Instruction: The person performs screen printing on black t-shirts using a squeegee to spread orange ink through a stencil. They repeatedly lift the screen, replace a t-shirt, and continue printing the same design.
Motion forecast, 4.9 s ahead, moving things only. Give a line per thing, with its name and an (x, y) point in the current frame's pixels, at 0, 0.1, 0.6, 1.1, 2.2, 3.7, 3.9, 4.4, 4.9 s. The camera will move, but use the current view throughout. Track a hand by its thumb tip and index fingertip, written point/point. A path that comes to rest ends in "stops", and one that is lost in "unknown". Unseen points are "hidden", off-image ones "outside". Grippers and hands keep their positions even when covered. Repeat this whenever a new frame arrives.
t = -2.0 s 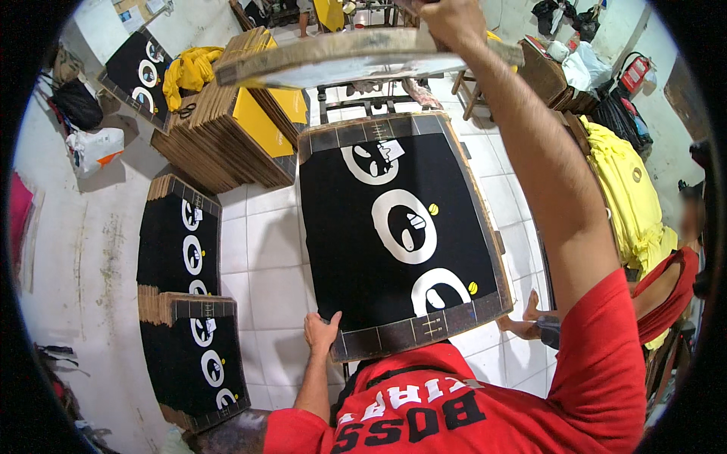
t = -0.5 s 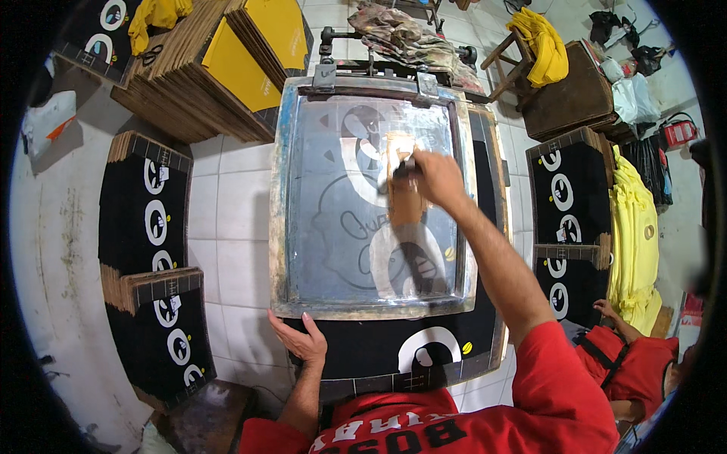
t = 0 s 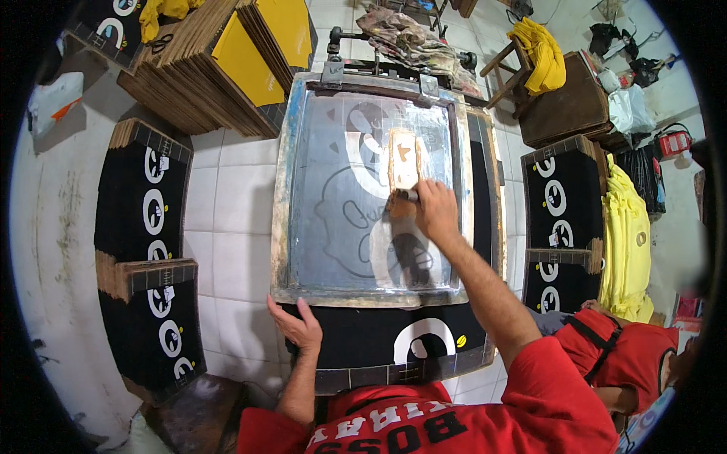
wood-framed printing screen: (371, 191) (371, 190) (370, 193) (368, 191) (425, 16) outside outside outside (423, 3)
small squeegee: (407, 195) (406, 203) (411, 187) (412, 148) (606, 22) outside outside hidden hidden
black printed t-shirt on board: hidden hidden hidden hidden hidden (162, 354) (104, 339) (257, 289) (392, 265)
left hand: (296, 300)/(267, 295) (283, 296)/(267, 290) (269, 294)/(268, 288) (269, 294)/(268, 287) (301, 350)/(302, 351) (132, 419)/(125, 414) unknown
right hand: (421, 199)/(417, 191) (421, 207)/(417, 200) (420, 193)/(419, 180) (414, 157)/(415, 144) (605, 30)/(614, 22) unknown

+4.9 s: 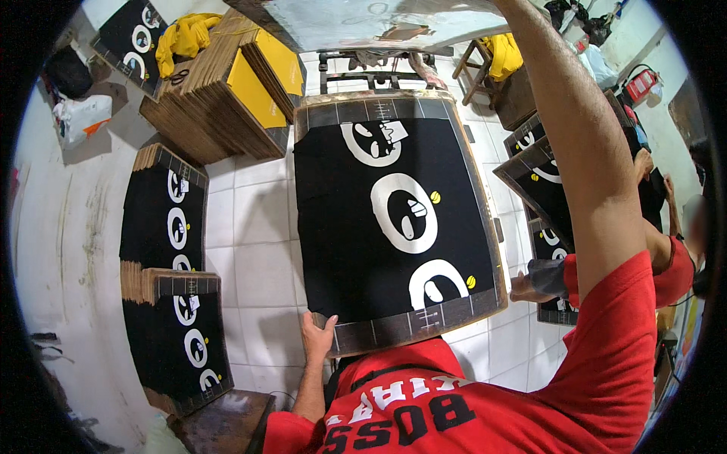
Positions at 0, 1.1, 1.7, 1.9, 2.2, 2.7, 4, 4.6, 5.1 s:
wood-framed printing screen: (381, 20) (362, 25) (370, 153) (371, 167) (369, 168) (369, 166) stops
small squeegee: hidden hidden (458, 137) (440, 137) (420, 153) (384, 108) (397, 159) (386, 110) (410, 169)
black printed t-shirt on board: (394, 221) (394, 219) (405, 277) stops
left hand: (333, 317)/(310, 311) (332, 312)/(306, 307) (272, 216)/(290, 216) (295, 245)/(302, 253) (327, 254)/(289, 250) (325, 259)/(289, 255) (340, 261)/(285, 243) (334, 260)/(284, 240) (333, 254)/(284, 231)
right hand: outside outside (452, 142)/(464, 143) (437, 136)/(449, 136) (418, 150)/(431, 150) (390, 114)/(393, 107) (408, 159)/(402, 153) (391, 117)/(390, 104) (424, 180)/(412, 165)

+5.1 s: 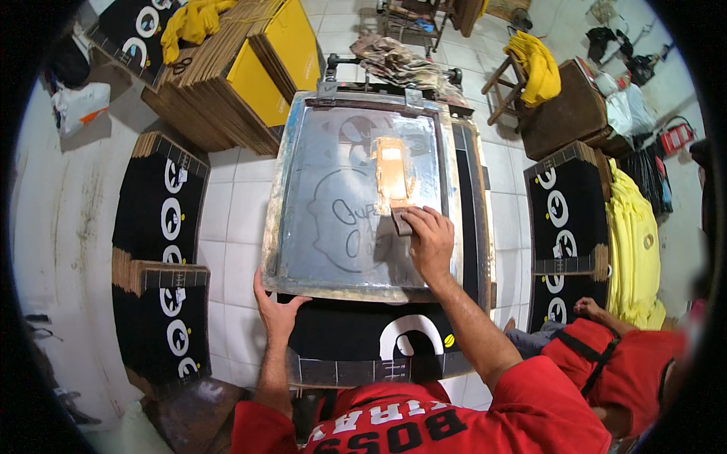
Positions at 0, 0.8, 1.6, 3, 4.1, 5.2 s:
wood-framed printing screen: (361, 196) (390, 37) (420, 36) (380, 30) (360, 34) (363, 200)
small squeegee: (404, 219) outside outside hidden hidden (383, 140)
black printed t-shirt on board: hidden hidden (280, 298) (351, 271) (384, 264) (381, 335)
left hand: (307, 296)/(258, 267) (298, 346)/(299, 346) (265, 340)/(264, 340) (276, 345)/(267, 347) (302, 333)/(275, 325) (283, 291)/(261, 288)
right hand: (418, 234)/(408, 216) outside outside outside outside (392, 143)/(388, 137)

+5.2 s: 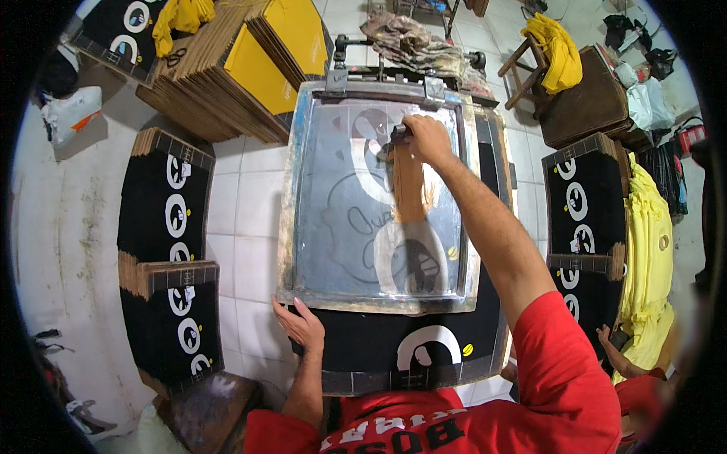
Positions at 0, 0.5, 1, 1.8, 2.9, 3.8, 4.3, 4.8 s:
wood-framed printing screen: (379, 199) (379, 199) (379, 199) (382, 195) (380, 191) outside (459, 6) outside
small squeegee: (401, 133) (409, 135) (421, 147) (421, 187) (430, 254) hidden hidden hidden
black printed t-shirt on board: hidden hidden hidden hidden hidden hidden (282, 288) (133, 342)
left hand: (295, 299)/(271, 296) (300, 303)/(272, 298) (305, 301)/(277, 296) (282, 290)/(283, 289) (275, 288)/(277, 287) (332, 362)/(327, 355) (258, 341)/(257, 342) (129, 431)/(135, 432)
right hand: (411, 136)/(407, 130) (418, 143)/(416, 135) (430, 153)/(427, 145) (428, 198)/(426, 186) (444, 273)/(438, 251) unknown

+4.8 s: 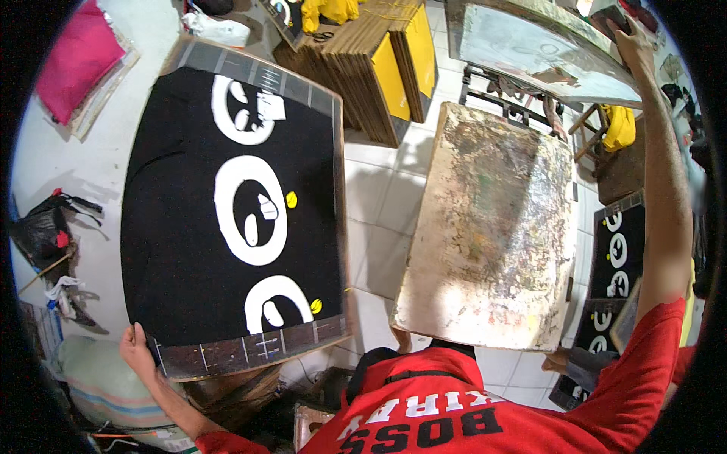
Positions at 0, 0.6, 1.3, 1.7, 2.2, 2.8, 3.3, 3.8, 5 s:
wood-framed printing screen: (540, 48) (541, 54) (519, 48) (520, 45) (515, 163) (486, 183) stops
small squeegee: (610, 20) hidden hidden hidden (546, 196) (510, 145) (514, 177) (513, 202) (511, 198)
black printed t-shirt on board: (236, 216) (436, 233) (490, 239) (491, 238) (490, 285) stops
left hand: (142, 320)/(146, 326) (329, 300)/(327, 302) (400, 307)/(381, 297) (399, 302)/(379, 290) (394, 177)/(410, 179) (413, 246)/(388, 233) (414, 251)/(389, 237) (415, 247)/(392, 235) (394, 236)/(387, 239)
right hand: (609, 20)/(618, 12) (609, 31)/(620, 32) (603, 10)/(614, 8) (607, 12)/(616, 13) (559, 203)/(566, 190) (521, 148)/(518, 141) (520, 171)/(521, 165) (523, 197)/(522, 190) (523, 198)/(521, 186)

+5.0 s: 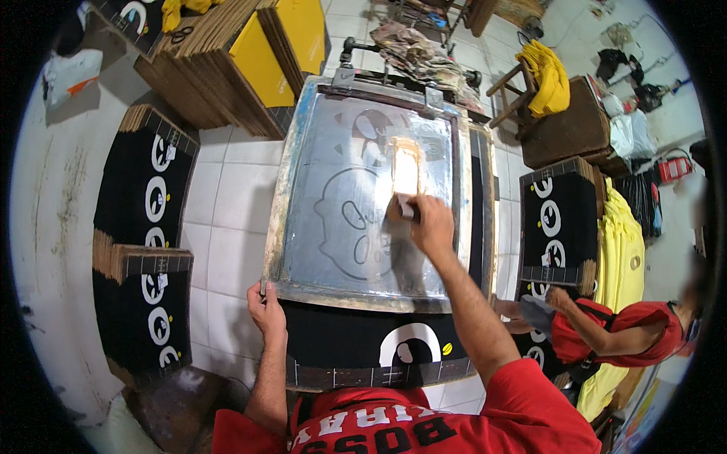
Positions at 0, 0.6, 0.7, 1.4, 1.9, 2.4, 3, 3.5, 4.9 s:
wood-framed printing screen: (369, 195) (403, 133) (425, 111) (448, 38) (414, 93) (368, 198) (364, 198) (358, 201) (355, 197)
small squeegee: (406, 207) (559, 164) (591, 111) (593, 83) (593, 64) (429, 294) (396, 304) stops
left hand: (267, 284)/(263, 284) (188, 244)/(185, 217) (190, 255)/(184, 226) (258, 305)/(257, 296) (303, 290)/(305, 279) (304, 274)/(326, 277) (295, 288)/(312, 297) (295, 295)/(313, 301) (305, 292)/(319, 296)
right hand: (419, 214)/(415, 201) (549, 187)/(571, 169) (605, 131)/(619, 117) (613, 18)/(628, 33) (573, 79)/(604, 97) (420, 289)/(423, 282) (382, 307)/(378, 308) (483, 304)/(477, 307) (551, 249)/(551, 244)

